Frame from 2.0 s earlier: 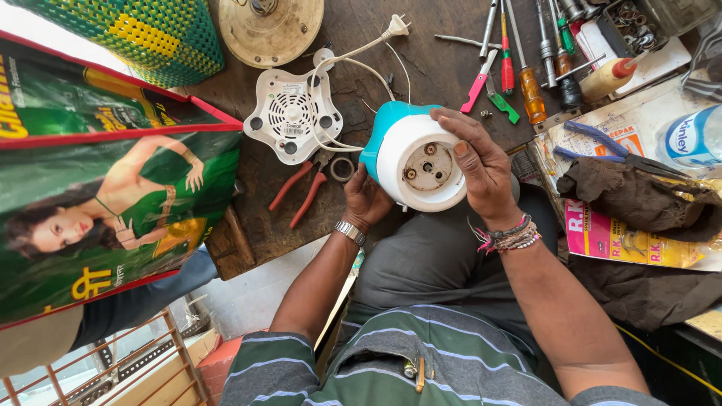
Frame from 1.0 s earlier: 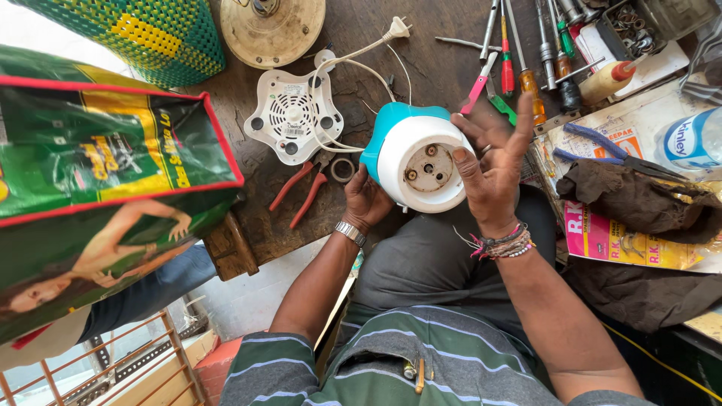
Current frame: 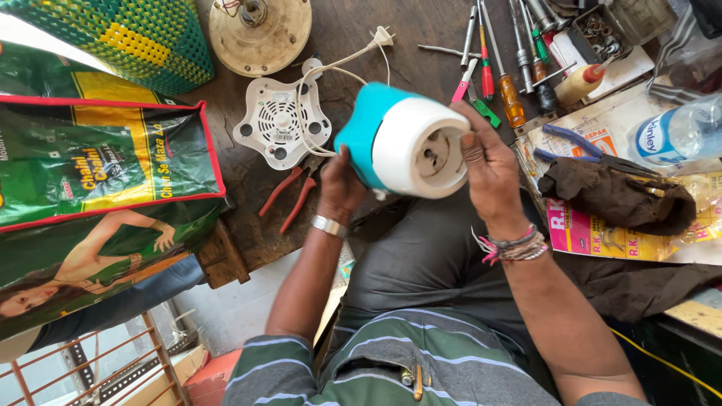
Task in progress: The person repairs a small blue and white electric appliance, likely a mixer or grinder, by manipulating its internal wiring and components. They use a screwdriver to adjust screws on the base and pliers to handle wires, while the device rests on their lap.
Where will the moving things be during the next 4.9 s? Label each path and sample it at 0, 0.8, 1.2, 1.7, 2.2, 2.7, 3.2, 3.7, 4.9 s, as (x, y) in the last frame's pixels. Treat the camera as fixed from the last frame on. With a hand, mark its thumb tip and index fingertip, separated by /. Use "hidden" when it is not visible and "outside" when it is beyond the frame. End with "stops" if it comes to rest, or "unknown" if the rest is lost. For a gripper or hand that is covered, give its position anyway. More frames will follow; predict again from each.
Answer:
teal and white mixer housing: (404, 142) (434, 121) (440, 123) (452, 127) (459, 127) (459, 128) (449, 139) (431, 152) (408, 130)
electric motor with wires: hidden (433, 129) (443, 131) (445, 136) (454, 134) (452, 130) (446, 127) (447, 112) (448, 106)
left hand: (342, 146)/(365, 134) (453, 186)/(440, 186) (437, 184)/(418, 169) (431, 119)/(432, 113) (441, 135)/(435, 118) (440, 125)/(446, 104) (436, 114)/(449, 65) (435, 110)/(446, 38) (387, 157)/(361, 125)
right hand: (463, 138)/(458, 108) (459, 169)/(461, 146) (457, 184)/(472, 156) (459, 186)/(471, 161) (458, 186)/(470, 161) (456, 187)/(470, 159) (456, 185)/(471, 158) (450, 139)/(476, 63) (470, 105)/(484, 68)

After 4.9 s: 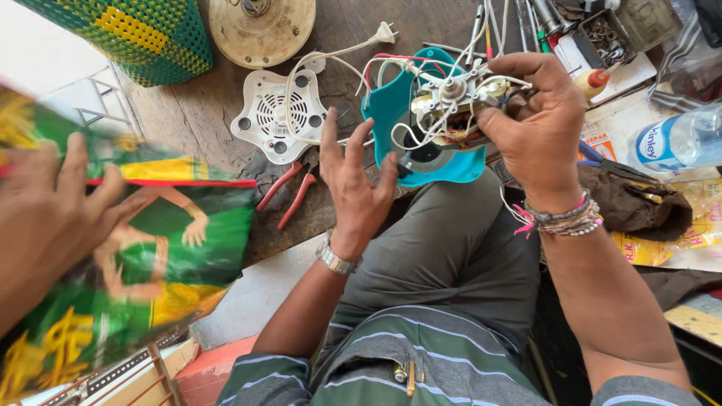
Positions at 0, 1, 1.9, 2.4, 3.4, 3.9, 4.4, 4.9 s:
teal and white mixer housing: (417, 130) (438, 141) (438, 141) (438, 141) (439, 138) (438, 135) (435, 128) (432, 118)
electric motor with wires: (457, 107) (456, 107) (474, 82) (479, 76) (429, 121) (427, 118) (419, 130) (421, 136)
left hand: (392, 156)/(368, 123) (382, 125)/(378, 102) (416, 105)/(423, 66) (419, 123)/(411, 66) (405, 139)/(399, 99) (393, 133)/(391, 97) (392, 132)/(388, 96) (392, 128)/(381, 95)
right hand: (479, 107)/(496, 71) (478, 95)/(499, 60) (565, 37)/(549, 6) (499, 84)/(520, 23) (449, 133)/(431, 101) (443, 121)/(429, 91) (441, 126)/(418, 111) (439, 139)/(414, 110)

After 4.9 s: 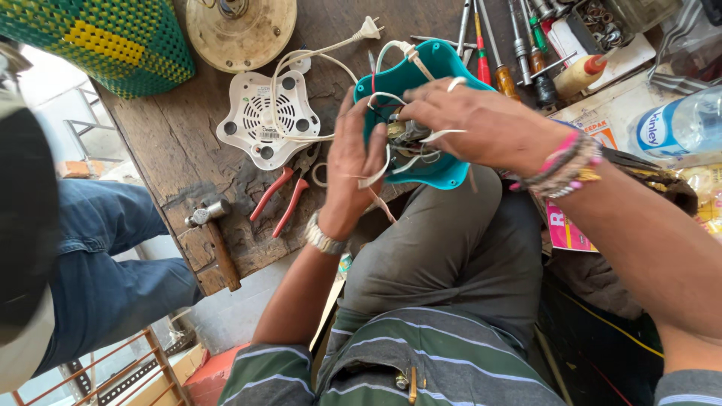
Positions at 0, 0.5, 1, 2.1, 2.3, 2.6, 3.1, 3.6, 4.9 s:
teal and white mixer housing: (420, 115) (430, 112) (432, 116) (412, 82) (412, 87) (408, 149) (414, 155) (412, 154) (427, 149)
electric motor with wires: (411, 133) (427, 128) (427, 128) hidden hidden hidden hidden hidden hidden
left hand: (380, 126)/(367, 92) (428, 218)/(423, 183) (434, 175)/(458, 137) (388, 96)/(378, 88) (338, 104)/(346, 92) (351, 164)/(374, 149) (352, 161)/(378, 151) (351, 159)/(376, 150) (363, 154)/(386, 148)
right hand: (429, 136)/(401, 107) (483, 179)/(506, 157) (473, 183)/(497, 157) (438, 132)/(437, 116) (461, 147)/(510, 89) (406, 212)/(467, 125) (409, 216)/(474, 142) (408, 216)/(469, 139) (480, 126)/(475, 123)

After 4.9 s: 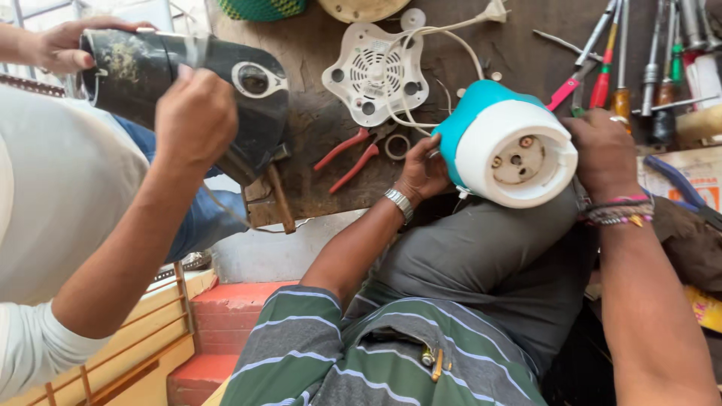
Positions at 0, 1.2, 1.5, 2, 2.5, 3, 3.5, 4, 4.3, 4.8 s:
teal and white mixer housing: (504, 144) (514, 129) (514, 131) (516, 133) (519, 135) (504, 143) stops
small metal screw with washer: hidden hidden hidden hidden (648, 151) (548, 177) (559, 159) (535, 171) stops
right hand: (568, 133)/(563, 129) (629, 168)/(623, 166) (623, 161)/(619, 180) (613, 174)/(606, 163) (630, 162)/(637, 139) (554, 186)/(558, 167) (564, 162)/(570, 145) (555, 172)/(554, 157) (554, 177)/(558, 159) (553, 177)/(561, 160)

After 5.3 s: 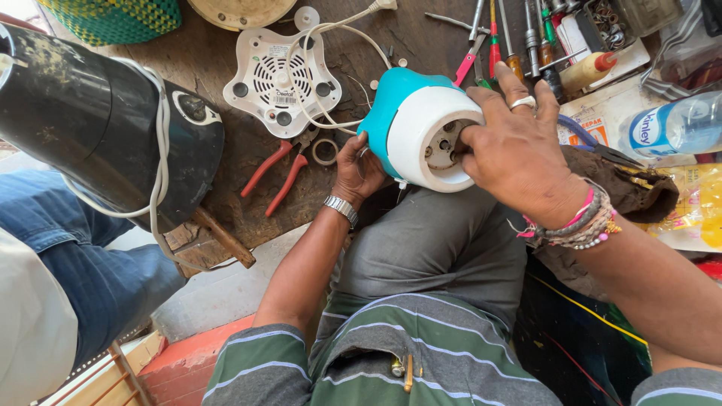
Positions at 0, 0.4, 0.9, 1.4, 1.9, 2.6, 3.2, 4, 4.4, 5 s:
orange-handled screwdriver: (513, 62) (513, 62) (513, 62) (513, 62) (513, 62) (575, 80) (634, 251) (601, 215) (549, 220) (553, 216)
right hand: (469, 159)/(474, 143) (464, 169)/(478, 146) (468, 160)/(474, 147) (478, 148)/(480, 145) (492, 150)/(493, 132) (574, 102)/(594, 80) (650, 262)/(668, 252) (591, 231)/(671, 212) (527, 259)/(575, 245) (534, 249)/(581, 228)

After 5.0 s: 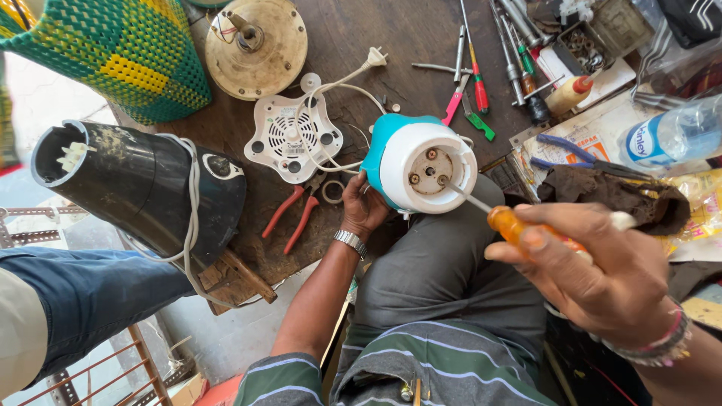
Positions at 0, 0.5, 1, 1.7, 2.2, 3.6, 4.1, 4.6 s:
orange-handled screwdriver: (504, 221) (514, 222) (514, 211) (514, 208) (508, 214) (503, 211) (522, 225) (506, 208)
right hand: (500, 254)/(517, 227) (508, 252)/(527, 225) (512, 240)/(535, 210) (509, 241)/(531, 220) (514, 249)/(525, 228) (509, 246)/(527, 210) (530, 252)/(566, 215) (508, 236)/(531, 197)

